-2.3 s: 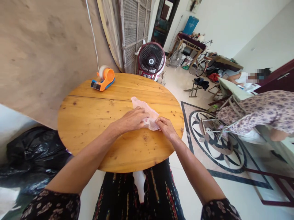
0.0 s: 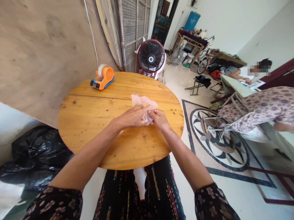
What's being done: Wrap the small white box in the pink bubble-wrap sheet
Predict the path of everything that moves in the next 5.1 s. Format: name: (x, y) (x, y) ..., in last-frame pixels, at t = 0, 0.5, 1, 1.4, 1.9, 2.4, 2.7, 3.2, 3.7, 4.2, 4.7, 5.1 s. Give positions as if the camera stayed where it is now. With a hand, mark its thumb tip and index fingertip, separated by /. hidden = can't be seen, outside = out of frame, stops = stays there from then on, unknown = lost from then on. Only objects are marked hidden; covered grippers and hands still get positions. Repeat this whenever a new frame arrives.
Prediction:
left hand: (146, 120)/(153, 111) (148, 122)/(150, 113) (141, 119)/(146, 111) (142, 119)/(143, 119) (144, 120)/(144, 119) (144, 119)/(143, 120) (142, 119)/(143, 121) (142, 120)/(144, 117) (143, 120)/(146, 120) stops
right hand: (148, 111)/(149, 116) (147, 115)/(145, 119) (145, 120)/(142, 117) (146, 120)/(142, 117) (146, 120)/(142, 117) (146, 122)/(142, 118) (148, 120)/(143, 118) (147, 119)/(143, 119) (147, 120)/(144, 118) (152, 114)/(148, 108) (146, 101)/(146, 102) (151, 100)/(152, 102)

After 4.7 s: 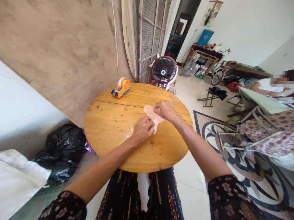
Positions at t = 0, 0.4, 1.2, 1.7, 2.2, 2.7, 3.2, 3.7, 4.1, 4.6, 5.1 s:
pink bubble-wrap sheet: (153, 116) (158, 115) (161, 117) (160, 117) (162, 116) (160, 117) (160, 117) (158, 118) (158, 119) (158, 123) (156, 123)
left hand: (151, 127)/(154, 127) (150, 128)/(154, 127) (154, 125)/(155, 126) (155, 125)/(155, 126) (156, 125)/(156, 126) (157, 125)/(157, 127) (157, 125)/(157, 126) (158, 126)/(157, 126) (158, 126)/(157, 127) (161, 123)/(161, 123) (151, 127)/(150, 125)
right hand: (156, 110)/(156, 110) (160, 109)/(161, 111) (163, 111)/(162, 112) (162, 111)/(161, 112) (169, 105)/(167, 104) (170, 114)/(166, 111) (165, 112)/(160, 113) (159, 114)/(157, 108) (161, 115)/(160, 118) (159, 121)/(158, 121) (159, 120)/(158, 120)

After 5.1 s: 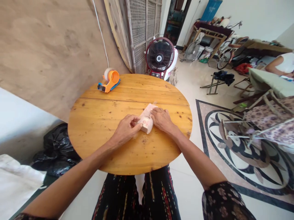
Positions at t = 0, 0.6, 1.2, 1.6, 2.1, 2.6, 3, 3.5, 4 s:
left hand: (140, 124)/(140, 122) (142, 124)/(144, 125) (141, 127)/(145, 125) (148, 124)/(145, 128) (144, 125)/(143, 128) (144, 124)/(148, 122) (142, 132)/(148, 126) (142, 128)/(148, 125) (140, 128)/(148, 125)

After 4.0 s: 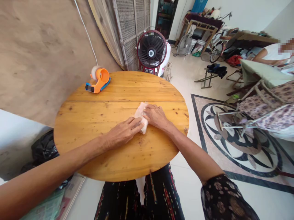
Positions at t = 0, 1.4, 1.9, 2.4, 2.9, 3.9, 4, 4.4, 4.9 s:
pink bubble-wrap sheet: (142, 117) (142, 120) (142, 118) (142, 117) (143, 115) (141, 118) (140, 123) stops
small white box: (143, 125) (143, 127) (142, 122) (142, 119) (143, 116) (141, 118) (140, 123) stops
left hand: (135, 130)/(143, 125) (134, 129)/(144, 127) (139, 121)/(144, 121) (141, 117)/(144, 120) (142, 114)/(144, 115) (140, 115)/(138, 120) (140, 121)/(138, 125) (138, 122)/(138, 121) (137, 120)/(137, 118)
right hand: (144, 115)/(144, 113) (144, 117)/(142, 115) (146, 116)/(142, 116) (148, 115)/(141, 116) (151, 119)/(141, 109) (141, 112)/(148, 119) (140, 117)/(145, 123) (143, 121)/(142, 119) (141, 119)/(142, 120)

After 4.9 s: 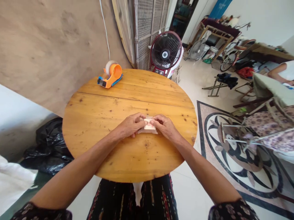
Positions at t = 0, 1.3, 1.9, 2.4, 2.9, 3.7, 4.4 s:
left hand: (148, 122)/(147, 119) (147, 127)/(149, 126) (146, 127)/(149, 124) (145, 128)/(149, 124) (146, 128)/(149, 123) (146, 127)/(147, 123) (146, 128)/(146, 119)
right hand: (151, 121)/(152, 122) (154, 116)/(153, 113) (148, 113)/(147, 113) (148, 108)/(149, 112) (149, 112)/(150, 116) (148, 119)/(148, 123) (146, 137)/(146, 125)

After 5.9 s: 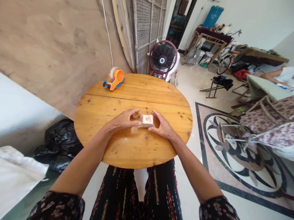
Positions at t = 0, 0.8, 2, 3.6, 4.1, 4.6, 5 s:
left hand: (140, 122)/(140, 110) (140, 129)/(145, 109) (133, 135)/(127, 119) (100, 159)/(100, 153) (109, 177)/(101, 171) (114, 213)/(118, 196) (112, 167)/(118, 158)
right hand: (148, 130)/(152, 110) (151, 133)/(152, 112) (156, 150)/(159, 137) (157, 149)/(159, 138) (157, 148)/(159, 137) (157, 148)/(159, 137) (160, 144)/(162, 133)

